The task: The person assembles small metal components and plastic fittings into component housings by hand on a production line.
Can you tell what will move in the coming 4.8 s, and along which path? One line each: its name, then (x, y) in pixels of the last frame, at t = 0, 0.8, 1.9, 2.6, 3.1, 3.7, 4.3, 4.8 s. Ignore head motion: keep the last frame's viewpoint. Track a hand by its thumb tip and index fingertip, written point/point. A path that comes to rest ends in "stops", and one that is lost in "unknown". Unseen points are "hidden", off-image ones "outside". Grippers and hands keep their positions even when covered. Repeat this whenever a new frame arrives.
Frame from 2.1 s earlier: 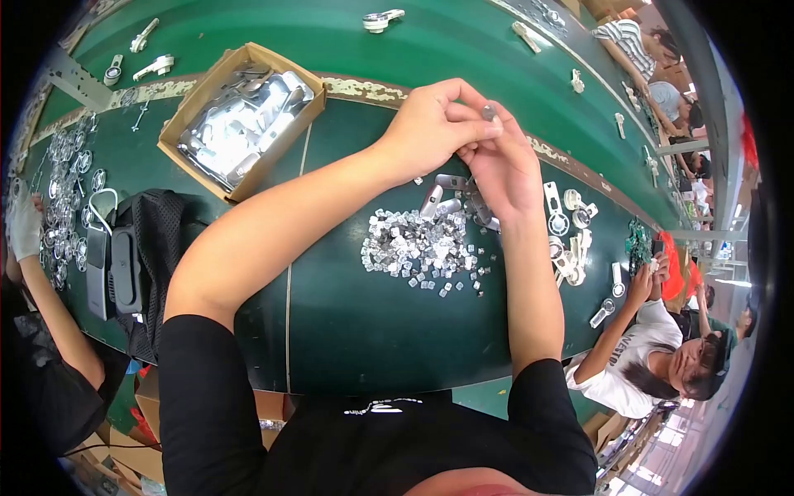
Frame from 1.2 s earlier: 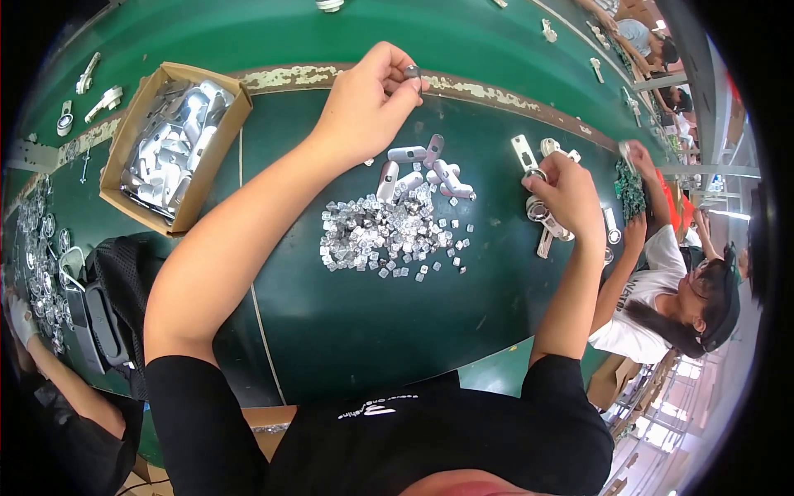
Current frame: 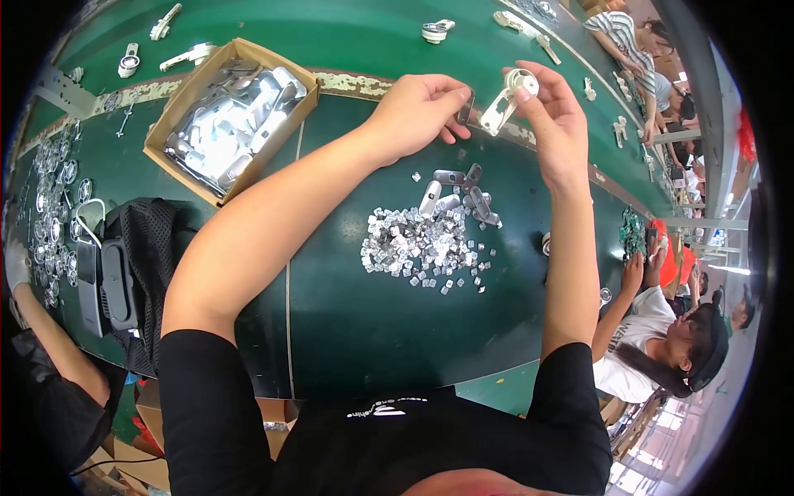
white plastic housing: (509, 99) (475, 89) (475, 82) (502, 105) (508, 131) (591, 130) stops
white plastic housing: (437, 30) (437, 30) (437, 30) (437, 30) (437, 30) (437, 30) (451, 12) (371, 29)
white plastic housing: (189, 56) (189, 56) (189, 56) (189, 56) (189, 56) (189, 56) (189, 56) (366, 46)
left hand: (468, 94)/(472, 98) (460, 76)/(474, 98) (457, 114)/(457, 101) (448, 125)/(458, 104) (448, 134)/(468, 118) (475, 119)/(470, 106) (456, 133)/(453, 123) (479, 143)/(478, 125)
right hand: (518, 89)/(519, 66) (482, 77)/(478, 54) (454, 89)/(452, 64) (465, 113)/(472, 81) (469, 137)/(486, 100) (549, 79)/(571, 73) (362, 30)/(384, 36) (359, 65)/(361, 44)

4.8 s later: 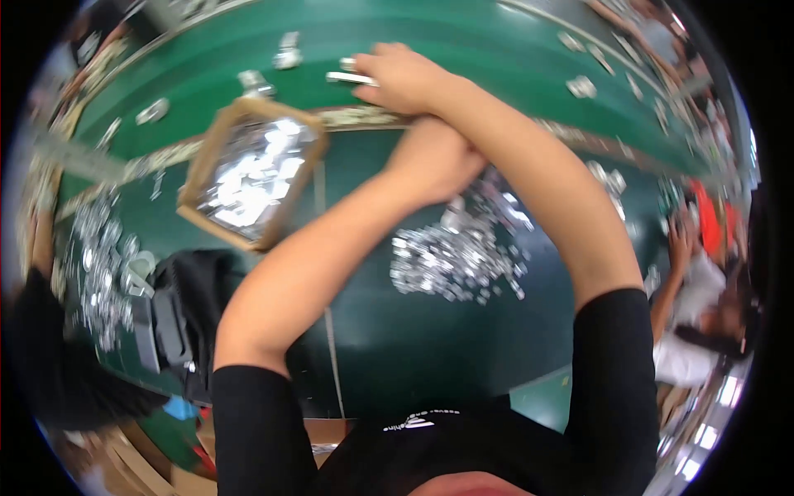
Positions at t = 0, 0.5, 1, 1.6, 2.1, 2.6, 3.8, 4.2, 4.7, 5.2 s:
white plastic housing: (351, 63) hidden hidden hidden hidden (546, 190) stops
white plastic housing: (354, 79) (552, 138) (556, 143) (561, 148) (561, 148) (561, 148) (561, 148) (562, 133) (556, 101) (491, 119)
oblong metal plate: (472, 184) (472, 184) (475, 183) (470, 142) (464, 109) (441, 101) (460, 112) (463, 115) (470, 124) (471, 132)
left hand: (491, 145)/(487, 127) (477, 143)/(474, 134) (464, 183)/(464, 169) (454, 121)/(455, 114) (459, 117)/(459, 111) (440, 115)/(441, 111) (461, 110)/(461, 107) (465, 113)/(471, 97) (469, 116)/(474, 112) (462, 112)/(479, 124)
right hand: (362, 93)/(360, 72) (543, 142)/(546, 128) (538, 170)/(540, 169) (484, 193)/(485, 184) (484, 144)/(487, 140) (443, 110)/(453, 106) (564, 104)/(570, 101) (562, 147)/(567, 138) (569, 97)/(551, 81) (503, 106)/(490, 76)

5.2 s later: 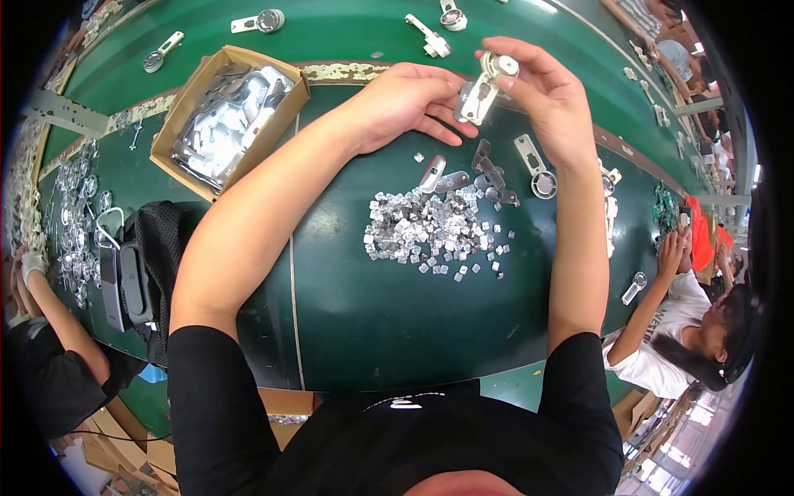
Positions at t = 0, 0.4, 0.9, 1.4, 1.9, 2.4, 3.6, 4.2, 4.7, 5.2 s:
white plastic housing: (486, 87) (475, 92) (469, 88) (479, 89) (531, 61) (648, 116) stops
white plastic housing: (452, 15) (452, 15) (452, 15) (452, 15) (452, 15) (522, 30) (504, 118) stops
oblong metal plate: (433, 174) (433, 174) (433, 174) (433, 174) (433, 174) (433, 174) (446, 185) (437, 81) (440, 69) (440, 74)
left hand: (457, 80)/(474, 95) (458, 82)/(478, 96) (476, 113)/(468, 105) (471, 118)/(462, 104) (467, 91)/(450, 71) (470, 100)/(465, 95) (431, 172)/(431, 162) (441, 74)/(433, 71) (437, 80)/(439, 70) (435, 79)/(438, 71)
right hand: (502, 78)/(491, 46) (488, 79)/(476, 53) (479, 85)/(468, 65) (494, 97)/(482, 77) (532, 72)/(559, 48) (496, 50)/(501, 40) (502, 98)/(501, 92) (433, 166)/(434, 153) (443, 157)/(442, 152) (474, 150)/(471, 140)

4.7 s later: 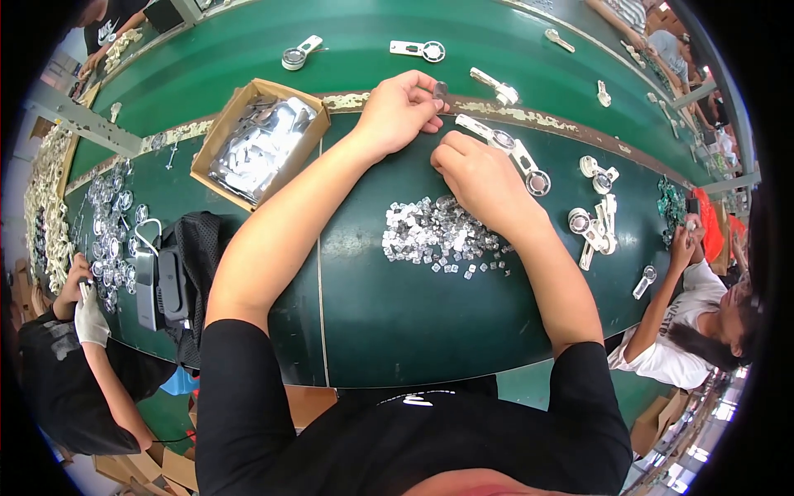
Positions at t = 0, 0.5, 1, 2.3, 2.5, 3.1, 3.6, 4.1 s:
white plastic housing: (418, 50) (418, 50) (418, 50) (418, 50) (418, 50) (495, 60) (472, 85) (452, 95)
oblong metal plate: (439, 92) (440, 96) (445, 103) (474, 149) (460, 125) (454, 110) (448, 109) hidden
left hand: (438, 102)/(440, 93) (437, 102)/(439, 94) (439, 112)/(444, 102) (463, 158)/(457, 152) (462, 129)/(454, 128) (461, 116)/(457, 108) (442, 82)/(459, 106) (439, 80)/(463, 101)
right hand: (449, 170)/(447, 165) (475, 161)/(471, 152) (454, 171)/(466, 170) (486, 149)/(499, 133) (519, 102)/(533, 92) (491, 45)/(502, 58) (488, 77)/(477, 48) (464, 89)/(452, 59)

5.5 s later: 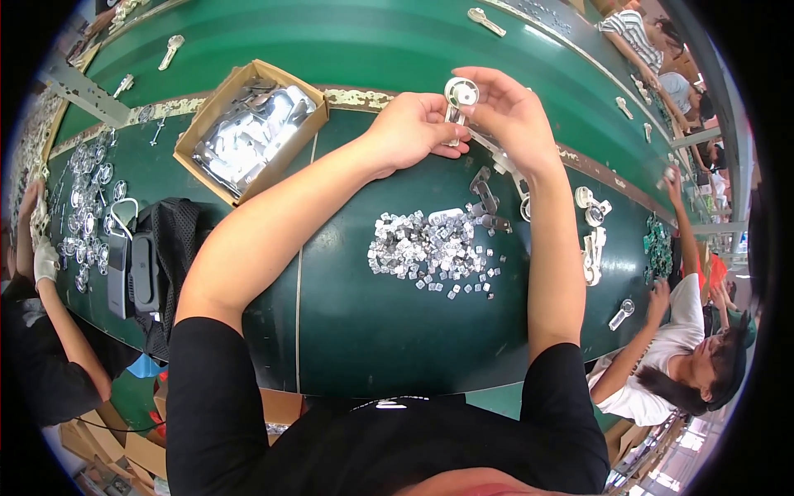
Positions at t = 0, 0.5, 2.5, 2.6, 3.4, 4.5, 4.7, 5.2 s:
white plastic housing: (458, 107) (460, 95) (474, 90) (474, 84) (452, 104) hidden hidden hidden
white plastic housing: (513, 105) (513, 105) (513, 105) (513, 105) (513, 105) (605, 142) (609, 138) (571, 215)
left hand: (465, 127)/(468, 123) (463, 127)/(464, 111) (464, 124)/(462, 105) (455, 111)/(455, 94) (434, 90)/(422, 75) (453, 125)/(450, 124) (449, 129)/(446, 126) (455, 137)/(451, 132)
right hand: (466, 109)/(456, 76) (469, 98)/(461, 64) (483, 87)/(484, 62) (486, 84)/(490, 61) (456, 131)/(452, 103) (601, 141)/(605, 139) (608, 132)/(603, 130) (545, 207)/(559, 209)

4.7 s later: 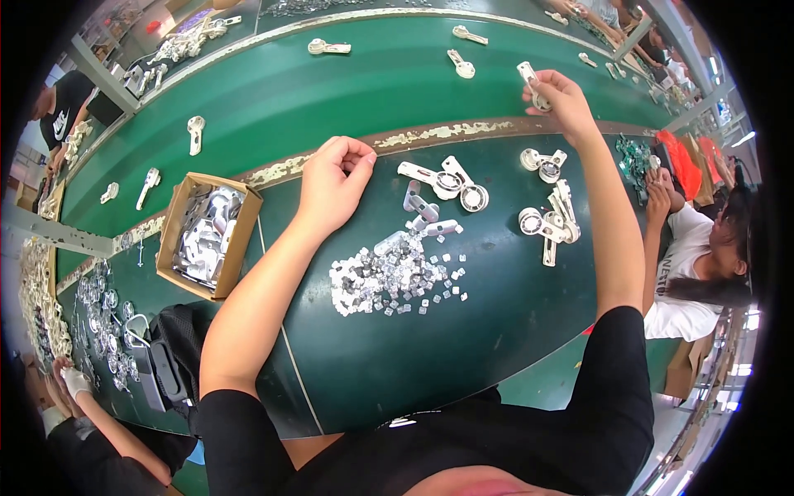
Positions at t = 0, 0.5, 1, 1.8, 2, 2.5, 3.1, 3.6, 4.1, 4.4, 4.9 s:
white plastic housing: (533, 86) (511, 186) (495, 209) (481, 241) (509, 247) (522, 261) (515, 264) (505, 242) (498, 247) (517, 250) (497, 269)
oblong metal plate: (424, 210) (424, 210) (422, 207) (379, 200) (401, 214) (458, 234) (453, 246) (409, 224) (434, 255) (447, 267) hidden
left hand: (370, 157)/(367, 156) (377, 162)/(373, 159) (415, 208)/(421, 188) (366, 205)/(370, 192) (389, 222)/(390, 208) (454, 257)/(453, 236) (457, 252)/(456, 241) (412, 218)/(417, 203) (433, 253)/(445, 240) (438, 257)/(450, 254) (441, 246)/(461, 260)
right hand: (532, 80)/(528, 80) (487, 188)/(504, 184) (478, 217)/(478, 209) (466, 237)/(465, 230) (463, 242)/(457, 241) (465, 237)/(476, 225) (462, 240)/(457, 247) (481, 237)/(464, 220) (490, 249)/(484, 215) (501, 245)/(497, 204) (477, 253)/(460, 212)

